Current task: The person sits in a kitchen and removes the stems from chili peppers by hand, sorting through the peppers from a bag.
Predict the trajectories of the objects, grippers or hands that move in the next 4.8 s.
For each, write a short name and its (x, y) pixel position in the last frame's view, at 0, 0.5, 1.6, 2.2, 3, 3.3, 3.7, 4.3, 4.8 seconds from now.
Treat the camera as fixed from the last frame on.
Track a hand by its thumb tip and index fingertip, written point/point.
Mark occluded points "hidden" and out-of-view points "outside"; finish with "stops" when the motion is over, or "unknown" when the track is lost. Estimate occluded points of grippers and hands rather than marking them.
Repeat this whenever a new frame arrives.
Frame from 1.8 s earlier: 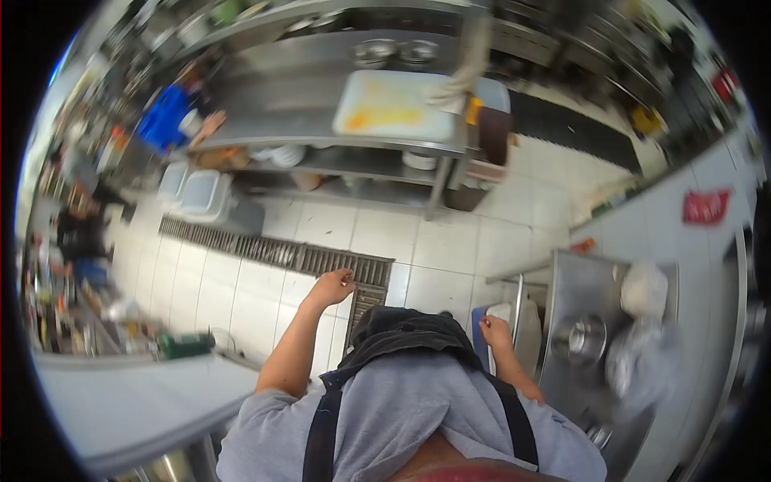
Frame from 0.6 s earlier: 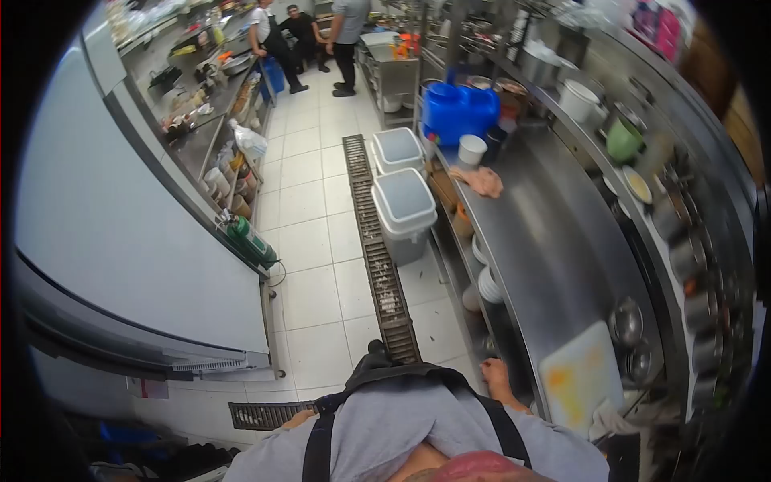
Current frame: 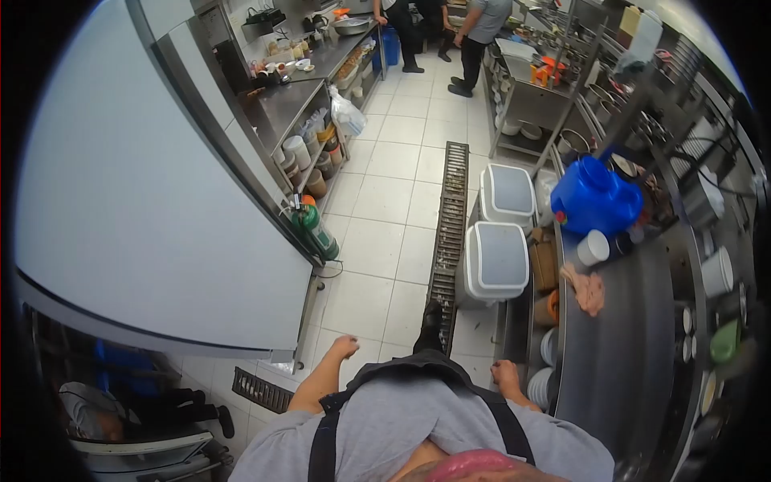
left hand: (356, 344)/(355, 339) (340, 308)/(339, 310) (379, 139)/(378, 141) (390, 149)/(387, 153) (477, 83)/(477, 84) (473, 100)/(470, 101) (473, 95)/(470, 99) (534, 110)/(529, 112) (605, 113)/(604, 115)
right hand: (494, 364)/(494, 362) (486, 232)/(487, 233) (477, 170)/(479, 174) (488, 110)/(489, 112) (522, 148)/(524, 153) (557, 126)/(556, 128) (559, 145)/(558, 148) (598, 160)/(597, 164) (630, 157)/(630, 160)

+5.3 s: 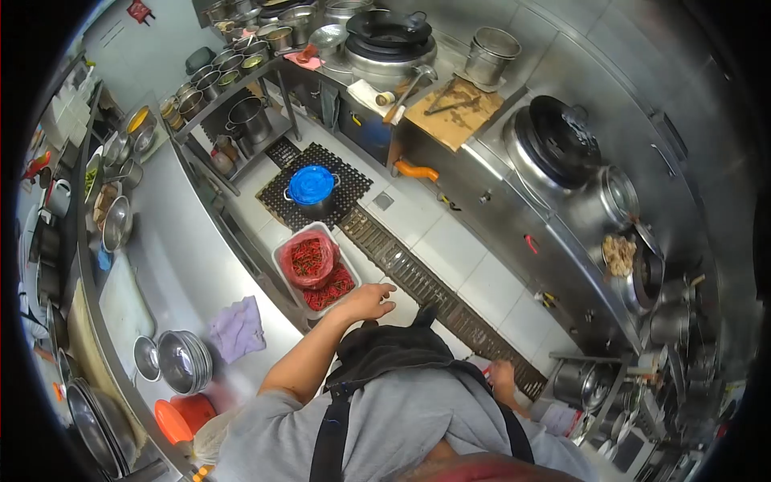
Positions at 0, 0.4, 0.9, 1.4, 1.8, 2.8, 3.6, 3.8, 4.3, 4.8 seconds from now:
left hand: (393, 303)/(393, 286) (382, 264)/(377, 256) (266, 263)/(255, 264) (237, 262)/(225, 270) (238, 260)/(223, 267) (298, 224)/(298, 227) (338, 226)/(342, 226) (342, 232)/(348, 233) (352, 256)/(357, 257) (357, 236)/(362, 241)
right hand: (489, 363)/(490, 364) (513, 263)/(516, 269) (451, 185)/(452, 188) (361, 148)/(361, 150) (306, 145)/(306, 146) (270, 205)/(268, 221) (280, 238)/(280, 246) (278, 241)/(279, 246) (277, 229)/(277, 231) (273, 215)/(272, 216)

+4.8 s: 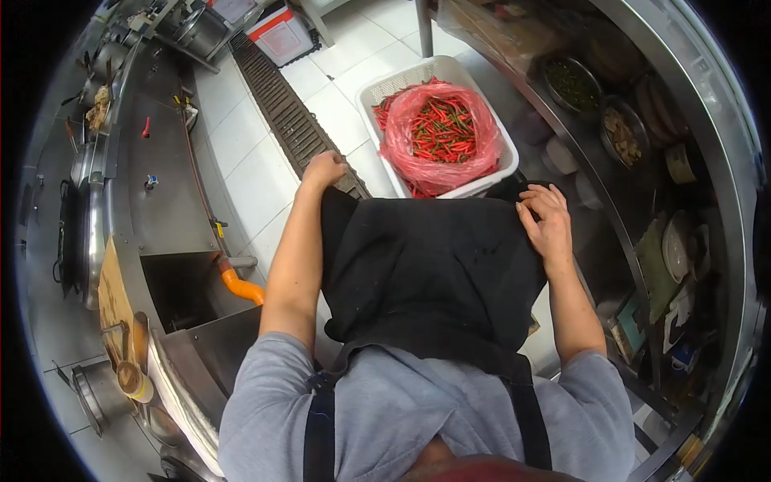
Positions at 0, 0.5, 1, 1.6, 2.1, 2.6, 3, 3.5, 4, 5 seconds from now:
right hand: (522, 204)/(524, 202) (723, 276)/(731, 240) unknown

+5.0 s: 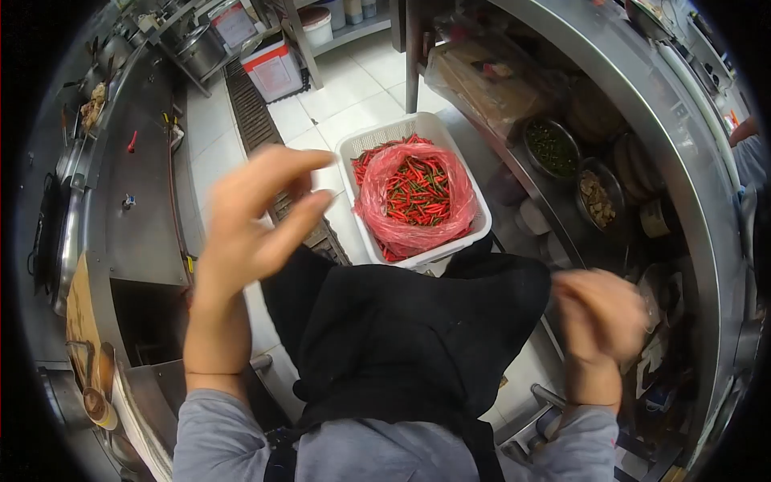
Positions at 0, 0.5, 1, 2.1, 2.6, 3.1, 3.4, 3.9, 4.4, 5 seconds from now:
handful of red chili peppers: hidden hidden hidden (407, 171) (396, 161) (399, 166) (411, 174) (412, 180) (418, 177) (392, 143)
left hand: (321, 202)/(323, 157) (381, 174)/(392, 166) (410, 164)/(409, 160) (414, 157)/(412, 166) (397, 143)/(400, 149) (405, 158)/(407, 159) (417, 172)/(420, 168) (420, 187)/(414, 184) (421, 182)/(416, 176) (397, 137)/(398, 142)
right hand: (554, 292)/(567, 271) (449, 189)/(452, 182) (440, 178)/(444, 170) (444, 178)/(442, 171) (492, 147)/(493, 141) (433, 183)/(438, 181) (431, 173)/(432, 172) (425, 180)/(427, 177) (432, 172)/(428, 174) (554, 141)/(557, 134)

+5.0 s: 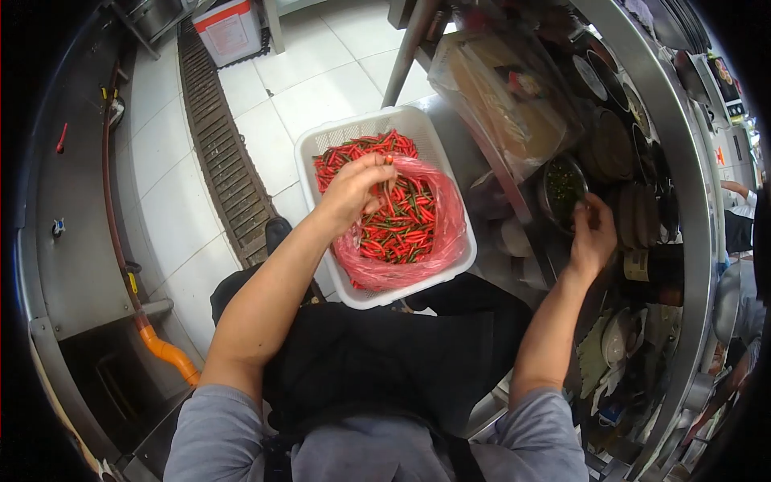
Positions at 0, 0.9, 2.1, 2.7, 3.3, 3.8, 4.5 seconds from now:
handful of red chili peppers: (383, 172) (372, 170) (382, 191) (362, 188) (372, 183) (369, 177) (367, 175)
left hand: (391, 165)/(392, 170) (390, 173)/(389, 174) (386, 170)/(389, 181) (376, 166)/(370, 173) (387, 174)/(386, 179) (384, 172)/(377, 178) (382, 175)/(376, 179)
right hand: (582, 200)/(586, 192) (412, 204)/(417, 205) (451, 232)/(451, 227) (578, 199)/(582, 186) (441, 224)/(455, 233) (397, 287)/(397, 277) (371, 343)/(351, 332)

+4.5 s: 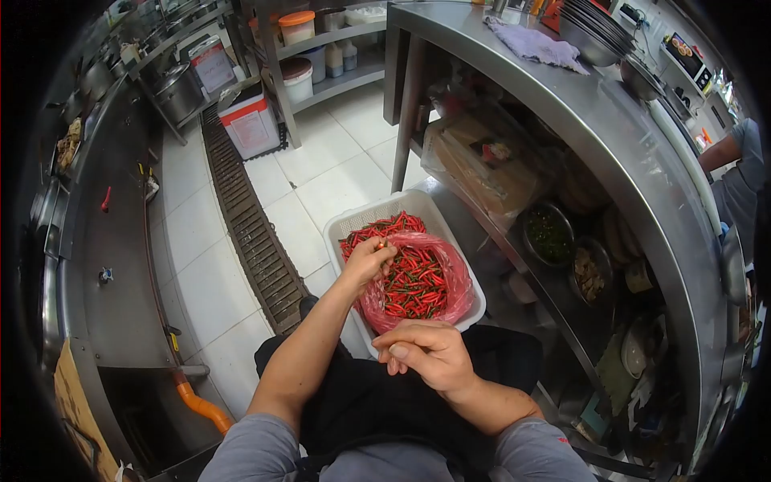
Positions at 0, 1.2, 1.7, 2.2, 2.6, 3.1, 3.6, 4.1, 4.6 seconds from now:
handful of red chili peppers: (383, 247) (385, 249) (383, 246) (385, 248) (385, 247) (386, 247) (386, 247) (393, 257) (400, 260)
left hand: (395, 246)/(391, 250) (396, 247)/(393, 251) (395, 247)/(392, 250) (398, 247)/(396, 250) (398, 248)/(396, 250) (398, 249)/(395, 251) (398, 249)/(396, 251) (406, 260)/(401, 263) (411, 264)/(408, 267)
right hand: (390, 345)/(376, 340) (386, 350)/(372, 350) (401, 366)/(384, 360) (400, 379)/(387, 367) (406, 386)/(396, 368) (399, 385)/(389, 368) (397, 384)/(390, 366) (424, 300)/(423, 294) (429, 306)/(428, 299)

